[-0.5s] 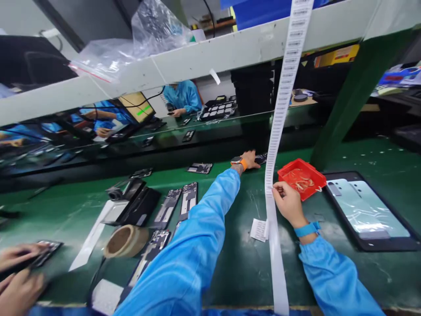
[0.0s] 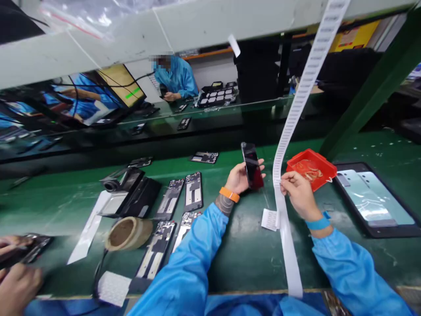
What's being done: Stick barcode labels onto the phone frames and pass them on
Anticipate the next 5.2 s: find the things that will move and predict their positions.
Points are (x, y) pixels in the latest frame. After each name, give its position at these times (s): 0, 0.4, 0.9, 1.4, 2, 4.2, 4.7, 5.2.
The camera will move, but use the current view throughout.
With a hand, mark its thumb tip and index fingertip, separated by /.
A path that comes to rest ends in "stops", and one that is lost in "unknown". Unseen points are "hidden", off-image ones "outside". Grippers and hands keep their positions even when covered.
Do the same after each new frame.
black phone frame: (252, 165) (257, 175) (263, 172) (264, 172) (270, 176) (271, 188) hidden hidden
left hand: (246, 158)/(258, 159) (244, 162)/(267, 165) (249, 158)/(274, 161) (250, 159)/(275, 164) (264, 161)/(267, 166) (257, 162)/(283, 172) unknown
right hand: (277, 181)/(280, 180) (256, 193)/(260, 192) (264, 192)/(268, 191) (263, 194)/(265, 194) (271, 184)/(274, 178) (277, 185)/(274, 177) (278, 188)/(281, 193) (276, 186)/(274, 186)

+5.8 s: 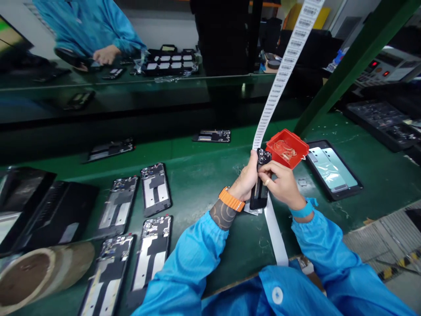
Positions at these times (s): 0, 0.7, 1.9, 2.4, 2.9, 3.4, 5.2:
black phone frame: (261, 178) (261, 180) (260, 162) (197, 98) (186, 87) (174, 90) (174, 90)
black phone frame: (212, 136) (212, 136) (212, 136) (212, 136) (212, 136) (252, 118) (254, 166)
left hand: (255, 147)/(270, 168) (255, 147)/(270, 163) (232, 136)/(251, 143) (195, 101)/(197, 103) (217, 107)/(209, 98) (247, 142)/(238, 129) (237, 136)/(262, 149)
right hand: (261, 173)/(260, 176) (262, 179)/(263, 184) (266, 170)/(264, 161) (293, 151)/(289, 150) (283, 157)/(280, 159) (276, 158)/(273, 156) (265, 171)/(265, 176)

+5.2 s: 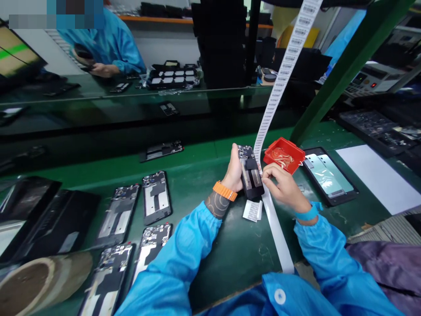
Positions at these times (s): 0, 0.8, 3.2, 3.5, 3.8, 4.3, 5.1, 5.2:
black phone frame: (250, 172) (258, 178) (260, 185) (255, 175) (246, 170) (244, 169) (259, 170) (258, 174)
long barcode label strip: (259, 145) (259, 145) (259, 145) (259, 145) (259, 145) (259, 145) (263, 136) (259, 135)
right hand: (263, 176)/(263, 181) (261, 172)/(270, 160) (261, 175)/(260, 180) (261, 174)/(264, 181) (294, 150)/(293, 155) (290, 156)/(288, 157) (278, 162)/(274, 159) (279, 161)/(274, 158)

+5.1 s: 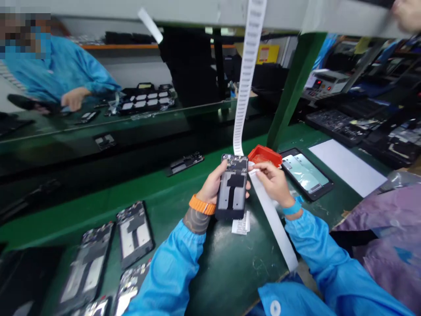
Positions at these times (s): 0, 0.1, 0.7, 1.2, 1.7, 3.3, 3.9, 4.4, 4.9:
black phone frame: (232, 187) (234, 191) (226, 206) (210, 192) (212, 193) (167, 127) (155, 135) stops
black phone frame: (185, 163) (185, 163) (185, 163) (185, 163) (185, 163) (185, 163) (245, 167) (244, 193) (229, 187)
small barcode label: (253, 171) (250, 172) (243, 187) (235, 201) (223, 219) hidden hidden hidden hidden
left hand: (226, 161)/(250, 172) (226, 162)/(250, 171) (228, 167)/(241, 183) (214, 168)/(225, 168) (219, 172)/(226, 173) (198, 143)/(189, 135) (244, 179)/(231, 162) (248, 187)/(244, 174) (233, 166)/(238, 170)
right hand: (253, 173)/(250, 171) (254, 172)/(250, 170) (265, 166)/(266, 170) (233, 198)/(241, 195) (221, 216)/(229, 213) (239, 194)/(237, 198) (243, 180)/(245, 168) (249, 172)/(247, 180) (245, 184)/(239, 179)

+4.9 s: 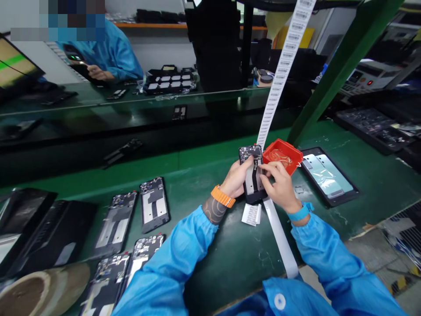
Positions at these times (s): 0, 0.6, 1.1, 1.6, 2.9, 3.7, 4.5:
black phone frame: (253, 174) (254, 179) (258, 188) (234, 170) (244, 184) stops
red plastic bin: (282, 156) (282, 156) (282, 156) (282, 156) (282, 156) (286, 163) (293, 165)
long barcode label strip: (262, 140) (262, 140) (262, 140) (262, 140) (262, 140) (262, 140) (256, 157)
left hand: (255, 154)/(258, 159) (244, 148)/(273, 164) (269, 169)/(274, 173) (237, 149)/(248, 154) (245, 159)/(261, 174) stops
right hand: (264, 175)/(259, 168) (261, 177)/(255, 169) (270, 167)/(277, 171) (268, 172)/(265, 174) (267, 180)/(267, 167) (293, 161)/(290, 161) (260, 181)/(257, 181)

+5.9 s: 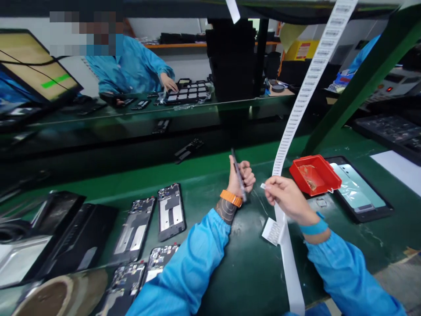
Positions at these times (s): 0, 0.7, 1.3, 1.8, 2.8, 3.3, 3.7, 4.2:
black phone frame: (238, 175) (250, 184) (243, 166) (247, 165) (256, 172) (197, 114) (196, 119) (196, 119)
black phone frame: (189, 149) (189, 149) (189, 149) (189, 149) (189, 149) (189, 149) (215, 169) (269, 210)
small white sticker sheet: (272, 232) (272, 232) (272, 232) (280, 199) (260, 193) (260, 193) (260, 193) (267, 197)
small barcode label: (263, 186) (248, 213) hidden hidden hidden hidden hidden hidden
left hand: (238, 157)/(248, 166) (255, 170)/(259, 174) (225, 148)/(238, 156) (218, 141)/(258, 143) (234, 159)/(234, 161) (213, 116)/(209, 115) unknown
right hand: (264, 187)/(267, 191) (245, 212)/(254, 217) (268, 194)/(267, 193) (278, 192)/(277, 191) (288, 178)/(283, 171) (270, 189)/(266, 189) (270, 190)/(268, 186) (269, 192)/(266, 191)

